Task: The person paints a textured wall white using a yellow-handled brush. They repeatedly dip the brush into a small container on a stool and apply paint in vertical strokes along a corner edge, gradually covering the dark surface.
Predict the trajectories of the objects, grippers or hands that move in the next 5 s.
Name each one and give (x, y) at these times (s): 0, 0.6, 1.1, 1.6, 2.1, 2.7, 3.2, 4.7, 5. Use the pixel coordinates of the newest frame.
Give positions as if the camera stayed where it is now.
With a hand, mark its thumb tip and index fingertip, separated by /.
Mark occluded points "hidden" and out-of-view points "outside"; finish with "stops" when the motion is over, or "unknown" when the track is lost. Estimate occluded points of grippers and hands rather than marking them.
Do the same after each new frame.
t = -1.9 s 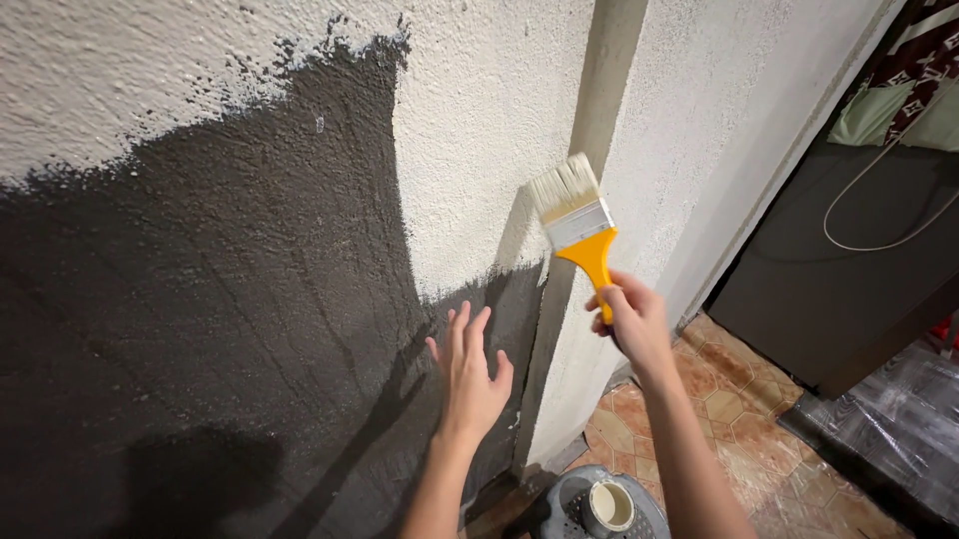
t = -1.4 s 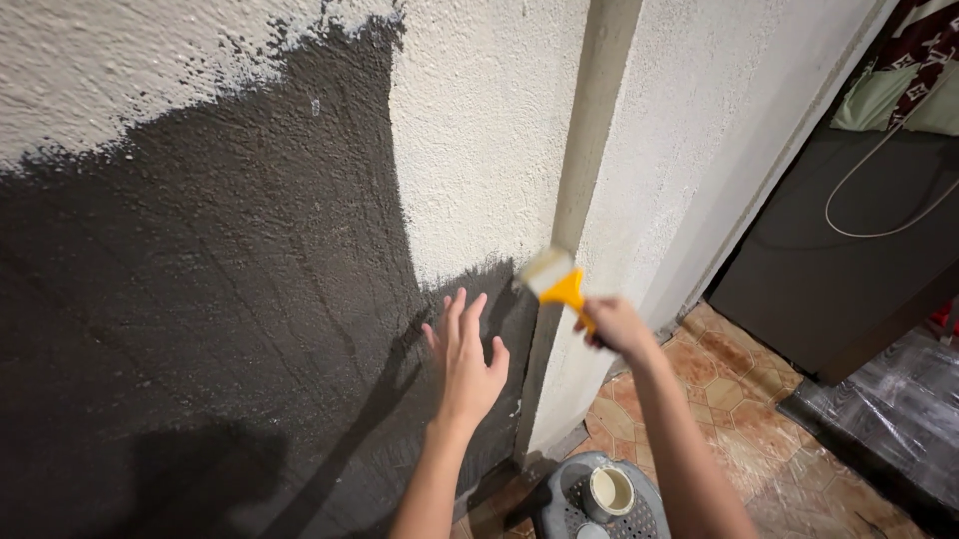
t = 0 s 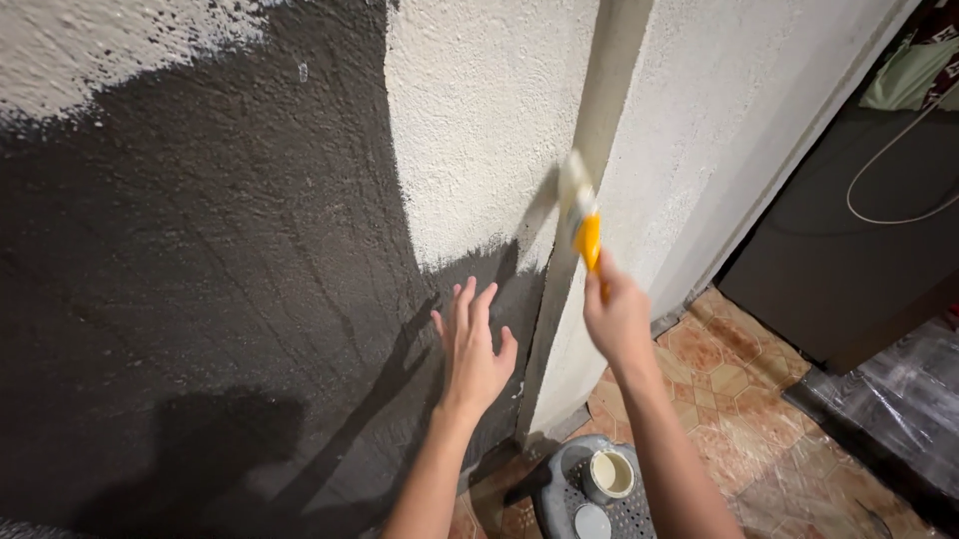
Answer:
yellow-handled paintbrush: (586, 226) (575, 218) (554, 238) (553, 237) (546, 236) (547, 253) (526, 268) (513, 302) (532, 266)
left hand: (504, 330)/(490, 286) (508, 334)/(494, 290) (504, 340)/(490, 295) (502, 340)/(487, 296) (501, 338)/(486, 294) (497, 336)/(482, 292) (497, 342)/(481, 297) (483, 331)/(465, 285) (470, 338)/(451, 292)
right hand: (590, 281)/(595, 258) (578, 273)/(586, 242) (560, 295)/(568, 269) (560, 291)/(566, 263) (554, 294)/(558, 266) (557, 301)/(563, 275) (548, 313)/(550, 277) (530, 335)/(533, 309) (553, 313)/(545, 292)

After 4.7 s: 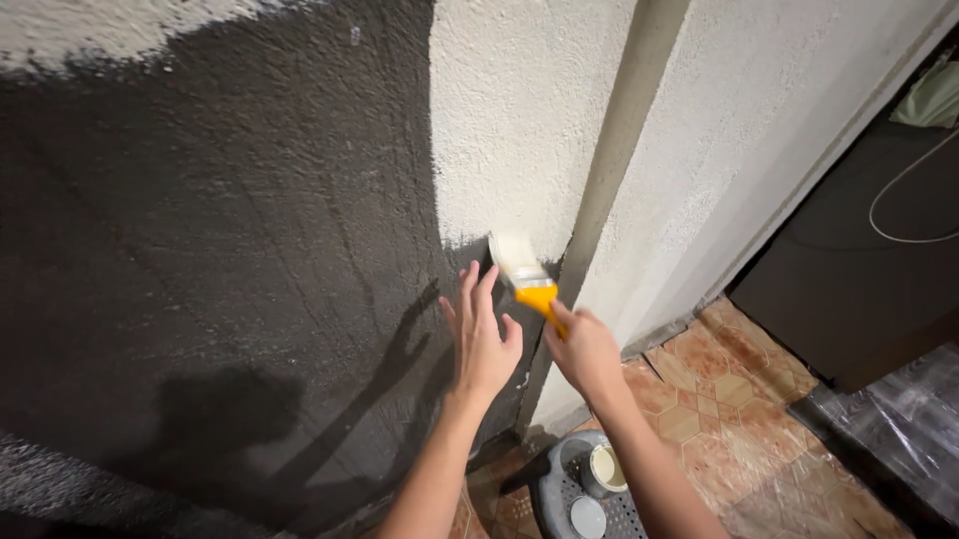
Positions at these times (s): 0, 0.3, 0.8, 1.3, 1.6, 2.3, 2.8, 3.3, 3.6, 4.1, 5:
yellow-handled paintbrush: (535, 292) (558, 256) (529, 274) (575, 256) (485, 323) (523, 322) (556, 240) (600, 184) (548, 302) (526, 232) (480, 329)
left hand: (505, 317)/(491, 269) (492, 323)/(477, 275) (480, 330)/(464, 285) (485, 338)/(468, 292) (484, 338)/(465, 294) (483, 328)/(467, 285) (494, 325)/(480, 282) (517, 315)/(507, 272) (517, 316)/(506, 272) (487, 326)/(471, 280) (425, 345)/(405, 297)
right hand: (551, 325)/(554, 300) (577, 305)/(569, 284) (544, 304)/(527, 305) (565, 317)/(585, 281) (505, 368)/(500, 327) (551, 352)/(542, 327) (574, 297)/(572, 256) (613, 252)/(613, 212) (581, 330)/(561, 306) (556, 290)/(543, 251) (510, 366)/(494, 335)

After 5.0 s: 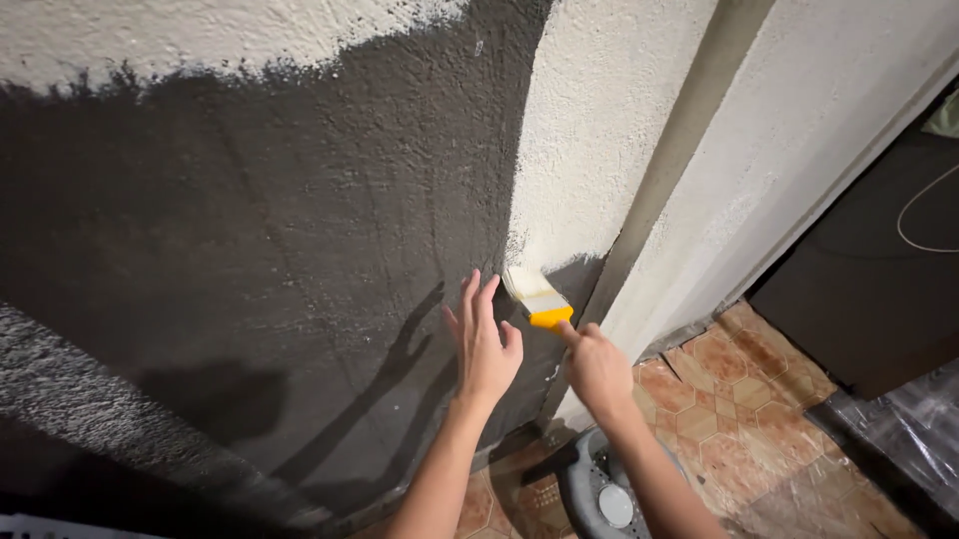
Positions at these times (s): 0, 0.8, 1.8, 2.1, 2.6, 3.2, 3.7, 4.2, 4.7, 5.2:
yellow-handled paintbrush: (548, 313) (580, 328) (667, 450) (661, 456) (659, 451) (673, 458) (673, 482) (663, 492) (698, 454) (670, 300)
left hand: (506, 323)/(493, 278) (543, 353)/(539, 307) (633, 480)/(631, 441) (627, 489)/(624, 454) (625, 501)/(622, 466) (624, 507)/(620, 473) (619, 514)/(617, 480) (615, 508)/(612, 476) (626, 475)/(621, 433) (609, 304)/(588, 256)
right hand: (576, 348)/(562, 319) (599, 374)/(593, 341) (671, 476)/(676, 470) (673, 478)/(673, 476) (667, 473)/(668, 467) (693, 493)/(684, 475) (686, 518)/(694, 507) (677, 528)/(659, 515) (712, 482)/(680, 468) (690, 339)/(646, 325)

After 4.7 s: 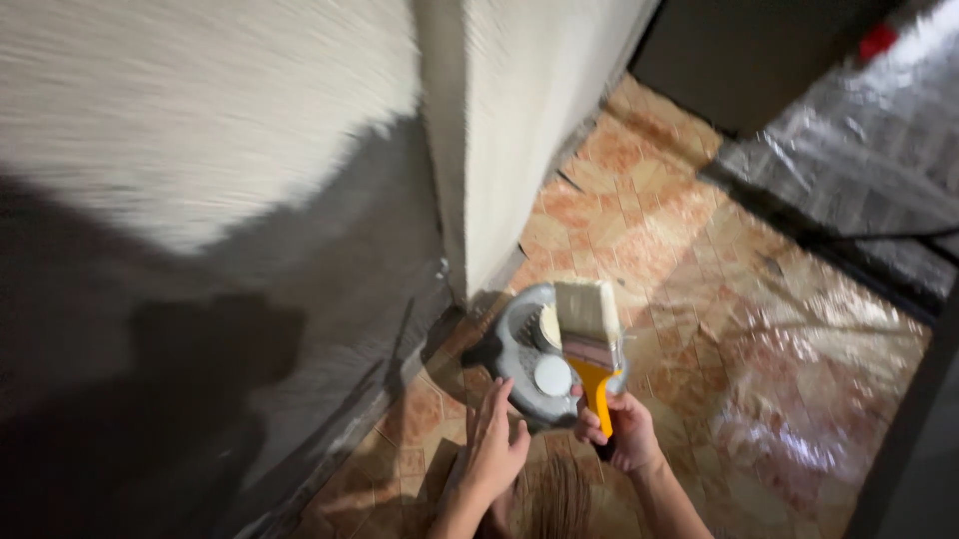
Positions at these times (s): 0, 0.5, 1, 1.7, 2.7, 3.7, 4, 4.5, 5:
yellow-handled paintbrush: (592, 367) (428, 291) outside outside outside hidden hidden hidden hidden
left hand: (522, 425)/(505, 379) (279, 395)/(173, 330) unknown
right hand: (611, 395)/(576, 391) (477, 353)/(414, 339) outside (111, 228)/(135, 156) outside unknown

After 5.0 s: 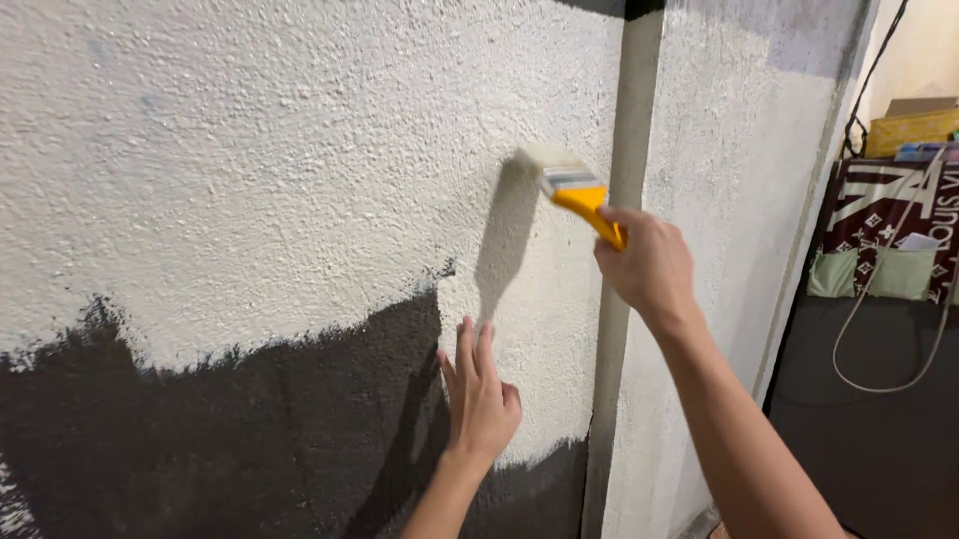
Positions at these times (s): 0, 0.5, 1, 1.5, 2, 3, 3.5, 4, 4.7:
yellow-handled paintbrush: (578, 195) (527, 321) (497, 344) (489, 268) (474, 255) (458, 395) (466, 352) (490, 351) (512, 396)
left hand: (505, 383)/(482, 325) (483, 380)/(455, 321) (454, 388)/(426, 330) (442, 383)/(417, 325) (431, 404)/(407, 345) (402, 414)/(386, 361) (414, 417)/(398, 364) (433, 455)/(419, 396) (459, 469)/(440, 410)
right hand: (605, 252)/(602, 218) (577, 344)/(558, 321) (540, 369)/(522, 346) (526, 310)/(517, 281) (517, 302)/(508, 263) (497, 423)/(479, 400) (501, 381)/(494, 363) (521, 402)/(512, 373) (540, 433)/(533, 411)

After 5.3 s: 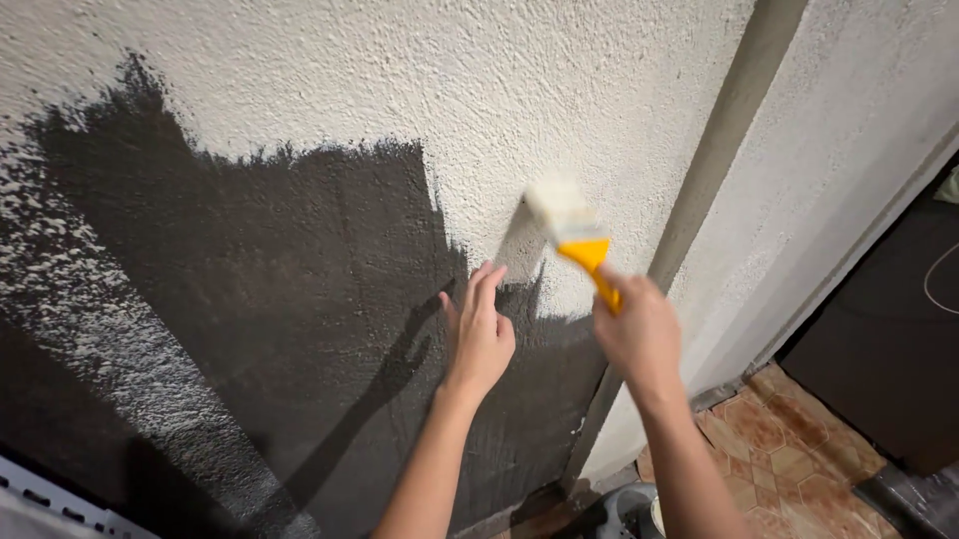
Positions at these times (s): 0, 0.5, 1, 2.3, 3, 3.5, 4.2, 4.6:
yellow-handled paintbrush: (581, 249) (608, 218) (583, 314) (571, 334) (542, 349) (546, 301) (558, 289) (606, 254)
left hand: (497, 316)/(499, 267) (513, 311)/(519, 264) (507, 321)/(513, 273) (512, 334)/(515, 289) (483, 338)/(473, 289) (487, 351)/(480, 303) (507, 345)/(506, 298) (527, 346)/(529, 301)
right hand: (599, 296)/(604, 267) (632, 273)/(632, 239) (606, 338)/(607, 321) (589, 370)/(585, 342) (563, 378)/(555, 350) (565, 339)/(560, 316) (573, 333)/(572, 307) (615, 307)/(615, 275)

